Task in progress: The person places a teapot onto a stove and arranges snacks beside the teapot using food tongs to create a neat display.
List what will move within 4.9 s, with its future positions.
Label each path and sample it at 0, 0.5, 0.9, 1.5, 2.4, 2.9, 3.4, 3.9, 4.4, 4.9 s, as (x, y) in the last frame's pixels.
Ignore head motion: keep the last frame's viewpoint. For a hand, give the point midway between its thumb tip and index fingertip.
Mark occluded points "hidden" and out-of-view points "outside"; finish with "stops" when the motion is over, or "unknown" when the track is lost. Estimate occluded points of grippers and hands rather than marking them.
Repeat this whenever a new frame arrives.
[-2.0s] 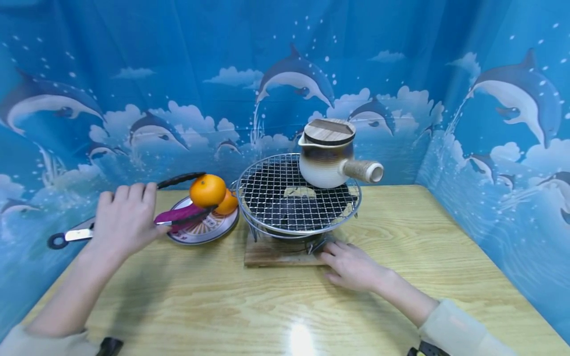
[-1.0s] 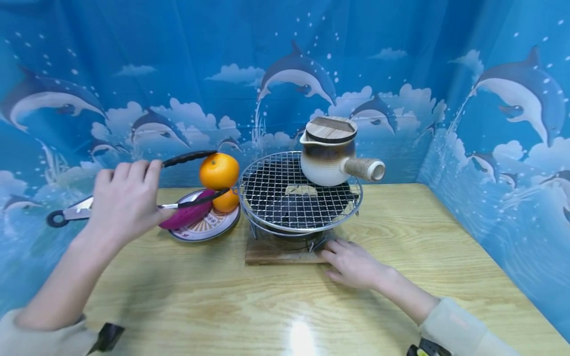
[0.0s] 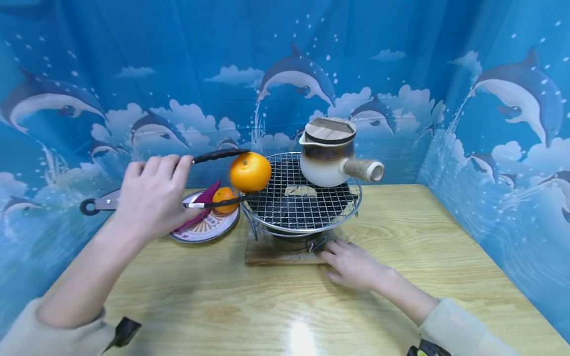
metal tongs with black tips: (172, 191) (183, 191) (194, 192) (211, 191) (250, 192) (258, 195) (263, 196) stops
orange: (250, 172) (259, 177) (270, 178) (284, 180) (320, 190) (328, 195) (332, 197) stops
left hand: (194, 187) (203, 187) (216, 189) (229, 187) (267, 191) (276, 193) (281, 195) stops

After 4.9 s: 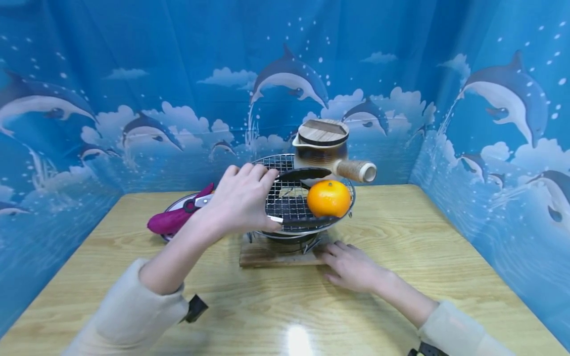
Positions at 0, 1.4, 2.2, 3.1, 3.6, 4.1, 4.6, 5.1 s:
metal tongs with black tips: (260, 200) (184, 201) (156, 204) (161, 221) (167, 222) (170, 221) (175, 220) (176, 219)
left hand: (278, 200) (204, 194) (173, 192) (176, 215) (182, 217) (185, 218) stops

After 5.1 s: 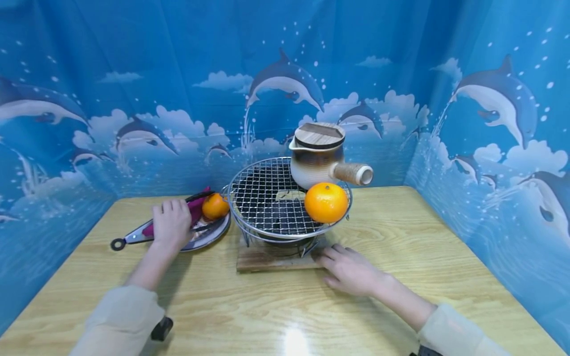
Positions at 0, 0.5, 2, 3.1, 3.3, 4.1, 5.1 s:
metal tongs with black tips: (171, 223) (170, 224) (134, 215) (138, 200) (143, 200) (163, 202) (183, 206)
orange: (215, 206) (214, 206) (195, 185) (213, 172) (218, 173) (244, 182) (266, 198)
left hand: (184, 220) (181, 220) (151, 206) (154, 194) (160, 194) (184, 199) (202, 206)

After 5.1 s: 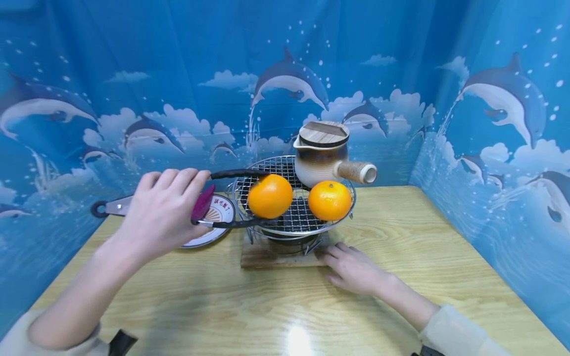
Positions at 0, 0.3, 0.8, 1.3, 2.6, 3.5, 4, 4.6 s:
metal tongs with black tips: (189, 203) (192, 203) (196, 201) (200, 197) (206, 195) (205, 201) (183, 191) (156, 183)
orange: (270, 196) (274, 199) (279, 203) (281, 204) (286, 206) stops
left hand: (207, 202) (211, 203) (217, 203) (221, 198) (227, 198) (220, 200) (203, 190) (179, 179)

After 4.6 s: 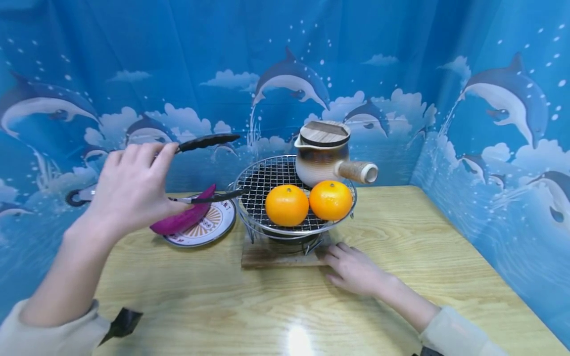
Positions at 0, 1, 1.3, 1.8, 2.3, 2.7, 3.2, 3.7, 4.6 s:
metal tongs with black tips: (157, 182) (139, 206) (139, 215) (136, 226) (132, 232) (129, 234) (131, 234) (129, 234) (126, 235)
left hand: (180, 178) (160, 197) (162, 207) (158, 219) (155, 226) (150, 229) stops

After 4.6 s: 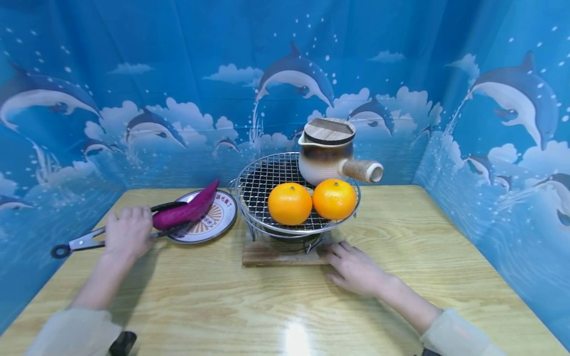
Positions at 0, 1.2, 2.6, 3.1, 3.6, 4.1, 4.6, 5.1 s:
metal tongs with black tips: (126, 231) (129, 223) (122, 205) (123, 199) (130, 191) (144, 188) (158, 186) (174, 187)
purple sweet potato: (188, 211) (194, 199) (202, 177) (208, 170) (217, 164) (228, 161) (240, 161) (253, 164)
left hand: (147, 225) (151, 218) (147, 197) (149, 188) (157, 182) (170, 180) (184, 179) (202, 179)

